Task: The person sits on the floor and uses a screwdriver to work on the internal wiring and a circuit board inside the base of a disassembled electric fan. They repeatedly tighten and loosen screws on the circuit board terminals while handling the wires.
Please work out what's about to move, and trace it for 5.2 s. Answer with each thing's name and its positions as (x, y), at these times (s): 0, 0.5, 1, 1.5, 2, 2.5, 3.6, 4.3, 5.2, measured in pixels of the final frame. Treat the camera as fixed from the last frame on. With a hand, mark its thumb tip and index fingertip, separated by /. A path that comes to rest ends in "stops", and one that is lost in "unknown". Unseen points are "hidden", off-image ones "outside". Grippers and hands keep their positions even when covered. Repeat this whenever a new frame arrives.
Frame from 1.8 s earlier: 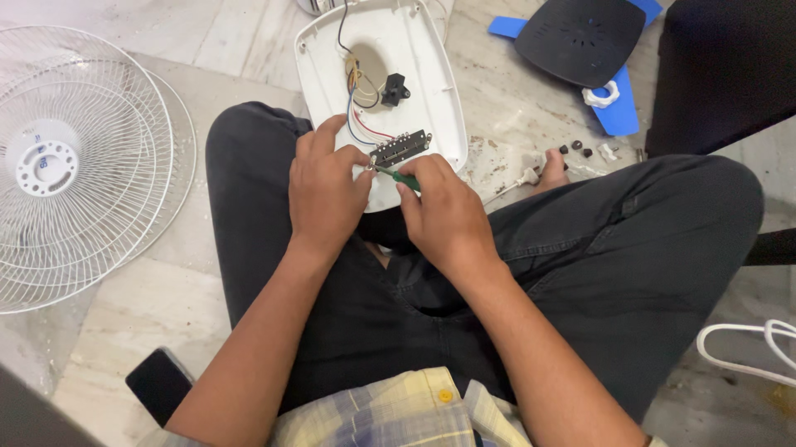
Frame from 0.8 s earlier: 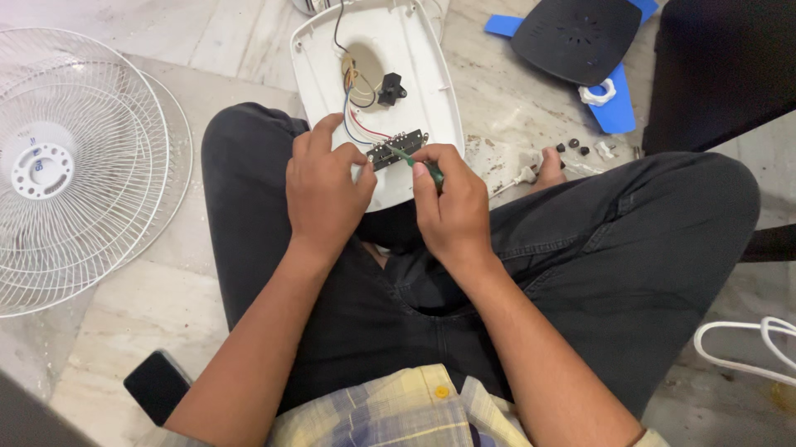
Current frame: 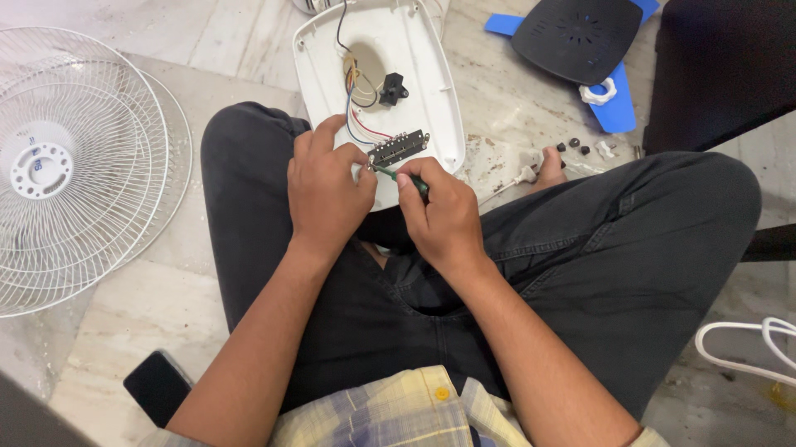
green-handled screwdriver: (403, 178) (400, 179) (399, 180) (388, 183) (387, 183) (393, 178) (398, 172) (453, 149) (447, 153)
right hand: (401, 178)/(405, 174) (396, 180)/(400, 175) (395, 179)/(399, 175) (376, 185)/(388, 180) (384, 187)/(391, 185) (382, 181)/(393, 174) (389, 172)/(399, 166) (452, 143)/(455, 143) (446, 152)/(450, 151)

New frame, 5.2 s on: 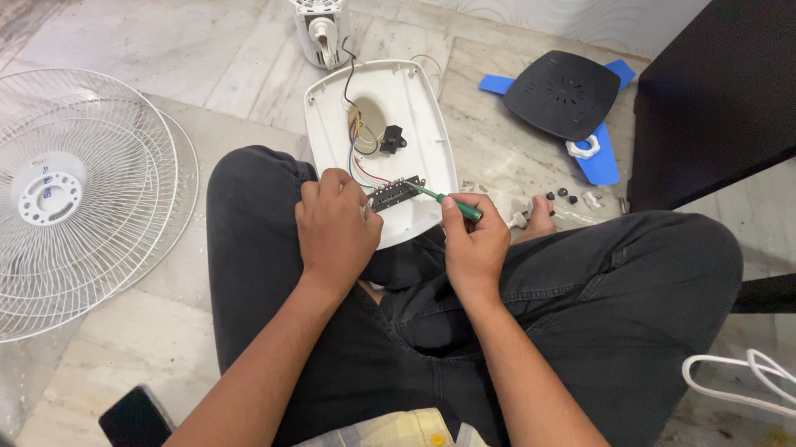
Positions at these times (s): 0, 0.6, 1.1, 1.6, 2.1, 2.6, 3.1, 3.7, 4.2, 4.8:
green-handled screwdriver: (448, 201) (449, 199) (463, 197) (473, 192) (474, 190) (476, 193) (477, 197) (467, 201) (474, 212) (467, 215)
white fan base with switch board: (381, 151) (381, 153) (379, 154) (380, 156) (381, 169) (381, 177) (376, 193) (377, 179) (393, 172) (366, 185)
cream power cord: (427, 58) (427, 58) (427, 58) (427, 58) (427, 58) (427, 58) (432, 103) (424, 72) (428, 55) (355, 109)
left hand: (368, 214)/(362, 203) (368, 214)/(363, 197) (372, 212)/(354, 185) (374, 211)/(356, 183) (360, 168)/(329, 120) (374, 106)/(383, 67) (445, 210)/(466, 195) outside (344, 77)/(349, 56) (356, 159)/(363, 141)
right hand: (447, 201)/(450, 199) (447, 206)/(448, 192) (457, 203)/(456, 183) (446, 212)/(467, 180) (448, 214)/(468, 182) (450, 218)/(470, 185) (451, 213)/(471, 186) (448, 213)/(462, 194) (453, 217)/(464, 200) (448, 218)/(456, 206)

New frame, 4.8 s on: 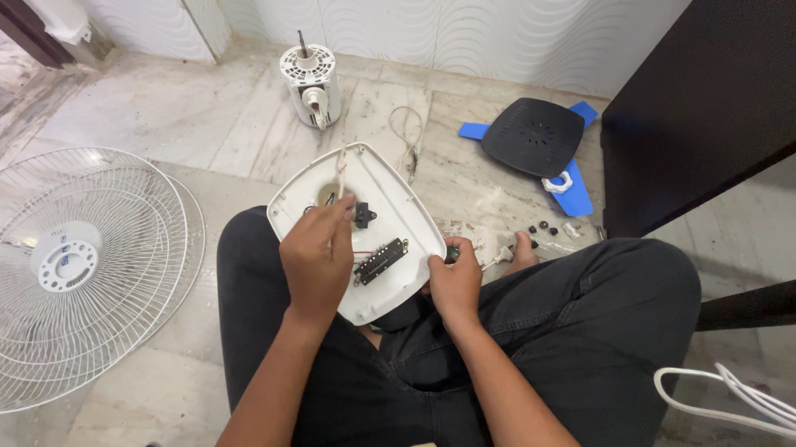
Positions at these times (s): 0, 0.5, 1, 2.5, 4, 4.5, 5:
green-handled screwdriver: (451, 253) (450, 256) (449, 256) (477, 229) (413, 249) stops
cream power cord: (342, 168) (313, 184) (319, 190) (306, 179) stops
left hand: (344, 213)/(349, 198) (359, 232)/(363, 218) (404, 265)/(409, 254) (364, 239)/(369, 233) stops
right hand: (434, 257)/(441, 245) (433, 258)/(438, 245) (432, 259)/(438, 246) (470, 234)/(474, 212) (413, 251)/(416, 241) stops

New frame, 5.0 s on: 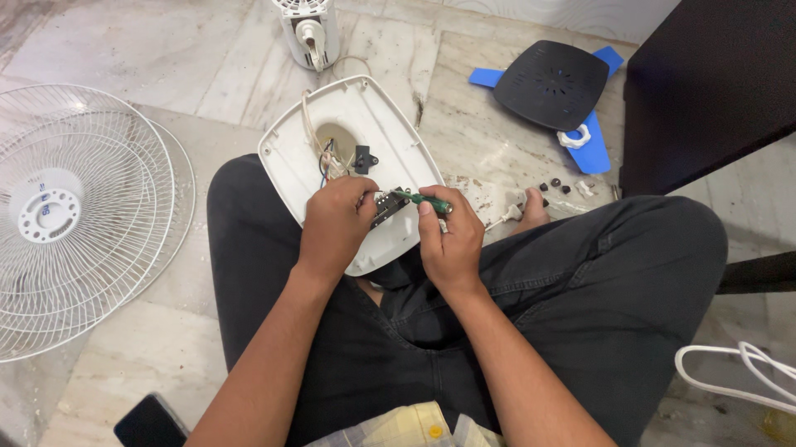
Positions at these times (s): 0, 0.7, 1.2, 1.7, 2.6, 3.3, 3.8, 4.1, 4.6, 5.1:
cream power cord: (307, 120) (309, 118) (308, 119) (309, 118) (318, 111) stops
right hand: (423, 203)/(426, 191) (425, 201)/(426, 190) (421, 202)/(424, 192) (421, 204)/(421, 193) (421, 199)/(422, 191) (417, 202)/(416, 192) (416, 202)/(417, 192) (416, 201)/(417, 191) (432, 190)/(424, 187) (443, 171)/(426, 188)

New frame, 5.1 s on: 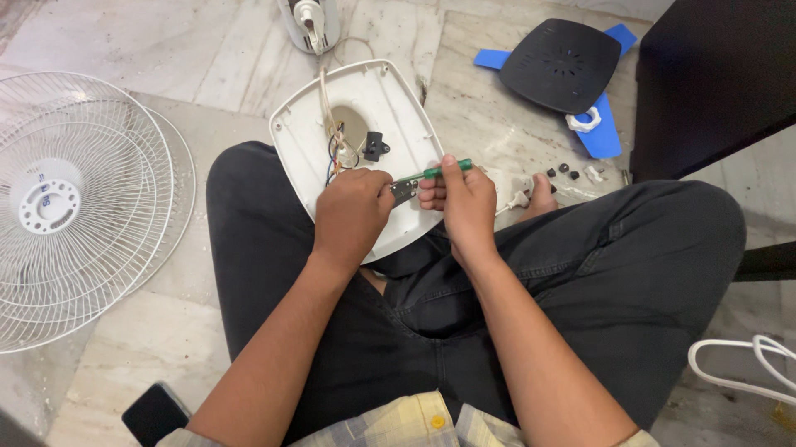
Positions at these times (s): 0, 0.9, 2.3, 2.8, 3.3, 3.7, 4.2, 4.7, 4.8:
right hand: (450, 156)/(433, 174) (449, 139)/(439, 166) (446, 146)/(437, 162) (448, 146)/(439, 162) stops

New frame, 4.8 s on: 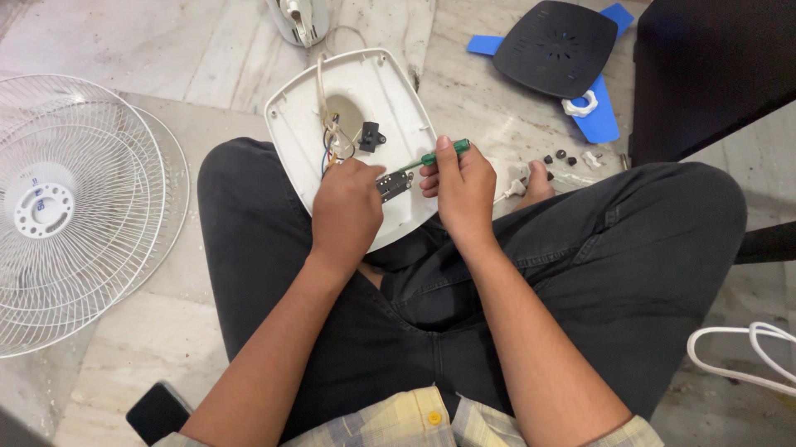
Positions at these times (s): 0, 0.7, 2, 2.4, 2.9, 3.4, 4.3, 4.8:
green-handled screwdriver: (430, 158) (435, 155) (401, 184) (397, 185) (388, 185) (394, 182) (387, 182) (377, 174)
cream power cord: (320, 86) (305, 87) (302, 86) (301, 87) stops
left hand: (371, 182)/(382, 171) (363, 165)/(369, 159) (367, 168)/(364, 177) (366, 166)/(362, 175) stops
right hand: (445, 138)/(433, 157) (448, 138)/(437, 151) (395, 184)/(406, 179) (390, 185)/(402, 179) (383, 188)/(393, 183) (384, 184)/(398, 178) (377, 185)/(391, 179) (374, 184)/(387, 179)

